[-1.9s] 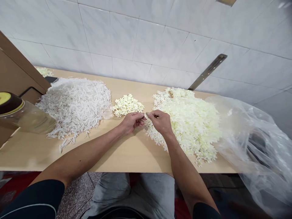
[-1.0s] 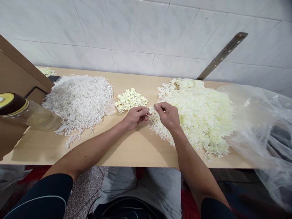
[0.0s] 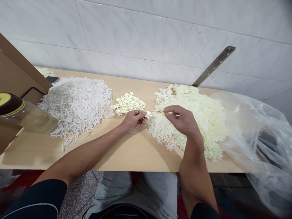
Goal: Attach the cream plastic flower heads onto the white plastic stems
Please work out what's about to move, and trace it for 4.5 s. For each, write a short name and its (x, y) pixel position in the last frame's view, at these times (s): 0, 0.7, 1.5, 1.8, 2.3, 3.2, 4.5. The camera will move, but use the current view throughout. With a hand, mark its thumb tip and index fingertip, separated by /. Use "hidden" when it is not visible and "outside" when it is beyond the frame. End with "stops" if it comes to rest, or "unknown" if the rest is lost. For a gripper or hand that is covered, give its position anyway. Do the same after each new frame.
right hand: (165, 114)/(164, 113) (149, 114)/(147, 115) (150, 112)/(149, 117) (149, 112)/(148, 114) (146, 114)/(146, 116) (150, 111)/(151, 118) (149, 111)/(149, 113)

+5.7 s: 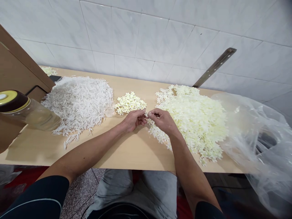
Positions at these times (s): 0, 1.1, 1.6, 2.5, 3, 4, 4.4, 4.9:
cream plastic flower head: (147, 114) (148, 114) (148, 114) (149, 115) (149, 118) (153, 121) (148, 114) (148, 110)
left hand: (146, 110)/(146, 114) (148, 112)/(145, 115) (148, 113)/(146, 116) (148, 114)/(145, 116) (149, 117)/(147, 119) (155, 120)/(152, 122) (149, 113)/(147, 116) (147, 108)/(144, 112)
right hand: (149, 114)/(149, 117) (164, 108)/(165, 109) (163, 110)/(164, 108) (177, 113)/(178, 111) (214, 127)/(216, 129) (153, 119)/(155, 122) (147, 112)/(150, 115) (147, 109)/(150, 113)

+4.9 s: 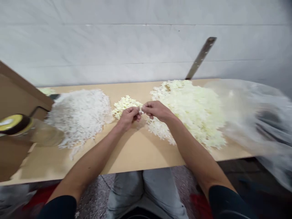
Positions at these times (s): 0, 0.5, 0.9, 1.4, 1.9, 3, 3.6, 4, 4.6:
right hand: (139, 109)/(144, 112) (142, 107)/(145, 113) (141, 109)/(142, 107) (141, 110)/(140, 111) (142, 109)/(142, 112) (141, 109)/(141, 112) (142, 108)/(141, 111) (143, 106)/(142, 106) (142, 108)/(145, 114)

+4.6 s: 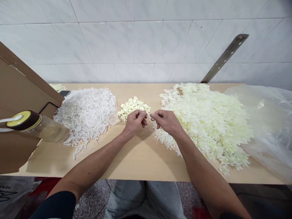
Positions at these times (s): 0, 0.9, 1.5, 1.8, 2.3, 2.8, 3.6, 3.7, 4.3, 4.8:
cream plastic flower head: (149, 116) (151, 115) (153, 116) (151, 117) (152, 118) (154, 121) (148, 118) (152, 119) (150, 119) (150, 117)
left hand: (147, 111)/(146, 116) (151, 115)/(150, 116) (154, 120)/(150, 114) (153, 119)/(149, 114) (153, 120)/(150, 115) (155, 122)/(153, 118) (150, 115)/(149, 118) (151, 115)/(151, 119) (150, 115)/(149, 119) (149, 115)/(147, 118)
right hand: (150, 113)/(154, 120) (152, 110)/(158, 121) (157, 108)/(157, 114) (170, 105)/(169, 111) (176, 108)/(177, 114) (171, 112)/(170, 116) (157, 116)/(162, 124) (157, 115)/(163, 124) (152, 122)/(156, 127) (162, 117)/(163, 121)

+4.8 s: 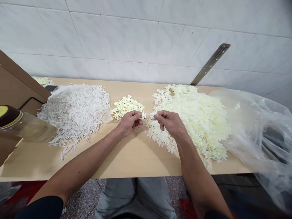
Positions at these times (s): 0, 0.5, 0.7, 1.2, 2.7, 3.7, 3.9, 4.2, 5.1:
cream plastic flower head: (153, 115) (163, 119) (169, 118) hidden hidden hidden hidden hidden hidden
right hand: (155, 115)/(156, 119) (162, 110)/(166, 121) (169, 109)/(172, 119) (186, 109)/(192, 120) (146, 116)/(146, 122) (146, 115)/(150, 124) (146, 115)/(147, 124) (151, 120)/(153, 124) (198, 106)/(200, 108)

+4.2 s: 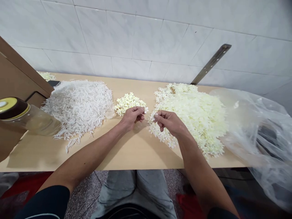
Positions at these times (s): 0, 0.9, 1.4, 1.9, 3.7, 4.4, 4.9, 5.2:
cream plastic flower head: (146, 110) (149, 115) (150, 116) (150, 115) hidden hidden hidden hidden
left hand: (146, 108)/(143, 112) (150, 113)/(145, 117) (151, 112)/(146, 118) (150, 111)/(146, 118) (131, 98)/(134, 106) (136, 102)/(138, 109) (136, 102)/(138, 110) (141, 104)/(141, 109)
right hand: (154, 115)/(156, 120) (199, 103)/(201, 106) (155, 115)/(154, 120) (149, 116)/(151, 119) (177, 98)/(176, 102) (145, 113)/(146, 111) (157, 102)/(161, 104) (153, 105)/(155, 107)

